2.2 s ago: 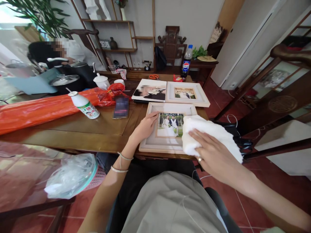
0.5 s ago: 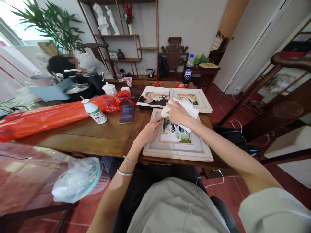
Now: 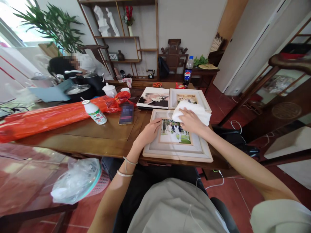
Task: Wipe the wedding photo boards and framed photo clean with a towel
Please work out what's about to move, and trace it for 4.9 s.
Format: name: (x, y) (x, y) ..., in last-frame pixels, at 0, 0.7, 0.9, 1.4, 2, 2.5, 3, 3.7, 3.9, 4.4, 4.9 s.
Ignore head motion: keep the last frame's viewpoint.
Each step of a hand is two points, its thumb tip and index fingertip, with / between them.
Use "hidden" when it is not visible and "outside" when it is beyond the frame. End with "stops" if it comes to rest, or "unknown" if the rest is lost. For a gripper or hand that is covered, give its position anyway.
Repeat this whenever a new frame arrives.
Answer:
white towel: (192, 114) (197, 100) (191, 118) (190, 130) (191, 136) (193, 118) (188, 147) (183, 123) (178, 149) (175, 146) (206, 140)
right hand: (182, 123)/(179, 121) (198, 119)/(187, 119) (194, 128)/(182, 127) (187, 144)/(178, 138) (188, 150)/(177, 146) (185, 128)/(181, 122) (176, 167)/(172, 160) (173, 135)/(170, 132) (166, 165)/(163, 160) (162, 163)/(158, 155) (196, 147)/(192, 144)

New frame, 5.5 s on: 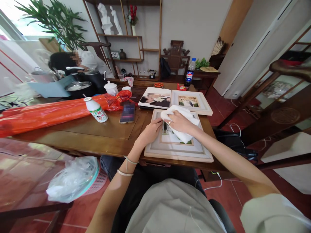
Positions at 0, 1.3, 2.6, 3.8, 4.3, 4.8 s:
white towel: (181, 122) (195, 117) (197, 132) (188, 142) (193, 124) (187, 137)
right hand: (166, 119)/(168, 121) (194, 127)/(185, 123) (193, 145)/(184, 140) (189, 159)/(178, 157) (187, 135)/(181, 129) (183, 151)/(174, 145)

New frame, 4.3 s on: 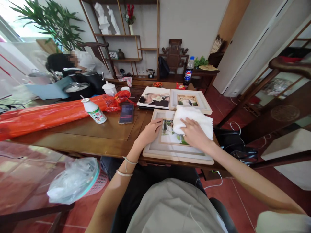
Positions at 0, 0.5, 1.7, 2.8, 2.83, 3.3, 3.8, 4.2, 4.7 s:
white towel: (193, 123) (187, 136) (196, 145) (180, 115) (183, 115) (196, 131) (211, 100) (197, 129) (196, 121)
right hand: (187, 134)/(181, 129) (183, 151)/(174, 145) (185, 161)/(180, 155) (183, 121)/(171, 117) (186, 121)/(173, 117) (199, 146)/(184, 145) (210, 123)/(195, 119) (194, 144)/(184, 140) (189, 131)/(184, 124)

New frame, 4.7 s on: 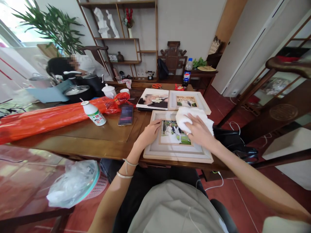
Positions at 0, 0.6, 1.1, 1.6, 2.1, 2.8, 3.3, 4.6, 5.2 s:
white towel: (194, 122) (185, 152) (190, 118) (181, 138) (177, 142) (198, 144) (181, 147) (204, 146) (190, 122)
right hand: (188, 132)/(183, 125) (182, 172)/(172, 166) (186, 129)/(178, 125) (177, 155)/(169, 149) (166, 154)/(163, 150) (184, 159)/(179, 151) (167, 161)/(166, 156) (195, 160)/(189, 156) (179, 126)/(176, 123)

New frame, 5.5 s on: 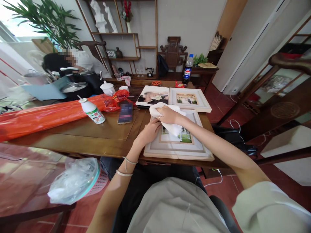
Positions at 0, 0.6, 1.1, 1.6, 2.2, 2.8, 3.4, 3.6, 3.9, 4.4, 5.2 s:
white towel: (168, 116) (196, 119) (193, 112) (195, 138) (192, 121) (194, 125) (192, 145) (188, 139) (192, 117) (189, 146) (184, 132)
right hand: (160, 116)/(158, 116) (188, 118)/(185, 117) (196, 120)/(187, 116) (192, 152)/(182, 147) (190, 132)/(180, 129) (188, 137)/(180, 129) (186, 161)/(176, 157) (181, 157)/(174, 150) (181, 123)/(179, 119) (179, 162)/(175, 160) (172, 146)/(170, 143)

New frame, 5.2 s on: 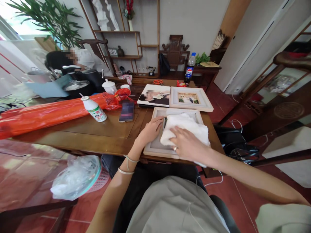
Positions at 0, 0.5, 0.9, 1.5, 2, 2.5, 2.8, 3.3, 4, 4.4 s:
white towel: (185, 131) (176, 141) (185, 144) (206, 133) (172, 116) (190, 116) (195, 115) (166, 109) (196, 122) (200, 103)
right hand: (173, 144)/(171, 142) (160, 155)/(160, 153) (171, 159)/(166, 152) (195, 137)/(194, 134) (166, 114)/(162, 114) (182, 115)/(178, 114) (190, 111)/(185, 109) (171, 116)/(161, 113) (197, 132)/(185, 129) (214, 121)/(203, 118)

